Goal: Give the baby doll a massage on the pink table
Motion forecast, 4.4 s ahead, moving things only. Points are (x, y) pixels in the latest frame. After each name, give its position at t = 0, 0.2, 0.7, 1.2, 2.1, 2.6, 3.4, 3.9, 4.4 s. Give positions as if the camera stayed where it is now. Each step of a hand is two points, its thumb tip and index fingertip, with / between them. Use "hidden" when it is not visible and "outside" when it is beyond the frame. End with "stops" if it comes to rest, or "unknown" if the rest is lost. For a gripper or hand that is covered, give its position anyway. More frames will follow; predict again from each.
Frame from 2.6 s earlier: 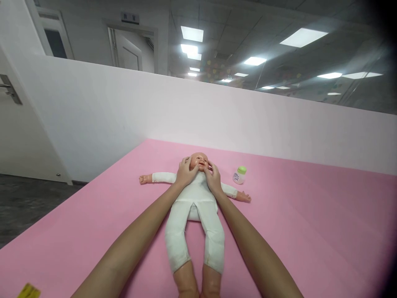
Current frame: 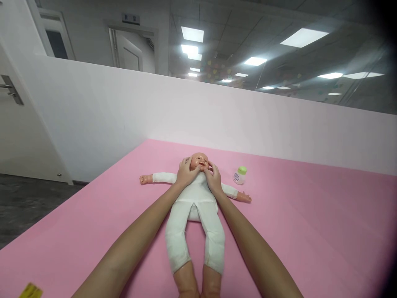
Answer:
baby doll in white suit: (196, 197) (196, 197) (196, 197) (196, 197) (196, 197) (194, 202) (195, 201) (194, 201) (193, 206)
left hand: (199, 166)/(195, 157) (198, 166)/(195, 158) (200, 166)/(195, 158) (199, 166)/(195, 158) (201, 170)/(194, 158) (200, 194)/(196, 176) (196, 196)/(202, 185) (196, 190)/(196, 183) (197, 192)/(191, 194)
right hand: (205, 167)/(207, 161) (206, 167)/(207, 161) (205, 167)/(207, 161) (206, 167)/(207, 161) (203, 177)/(209, 166) (200, 196)/(206, 176) (201, 195)/(199, 187) (199, 199)/(200, 181) (200, 196)/(201, 191)

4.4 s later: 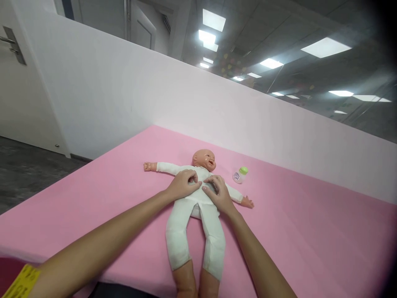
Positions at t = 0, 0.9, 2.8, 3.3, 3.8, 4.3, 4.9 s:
left hand: (201, 182)/(195, 184) (203, 187)/(203, 175) unknown
right hand: (204, 187)/(204, 183) (202, 195)/(205, 174) unknown

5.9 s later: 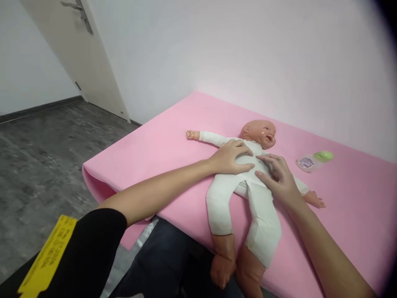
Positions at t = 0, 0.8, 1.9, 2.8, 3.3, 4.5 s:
left hand: (254, 166)/(254, 158) (250, 161)/(243, 161) (252, 163)/(256, 157) (254, 167)/(260, 157) (252, 161)/(254, 158) (254, 163)/(261, 155)
right hand: (257, 172)/(258, 157) (256, 175)/(259, 154) (262, 169)/(259, 154) (260, 170)/(258, 156) (267, 166)/(258, 156) (264, 166)/(259, 152)

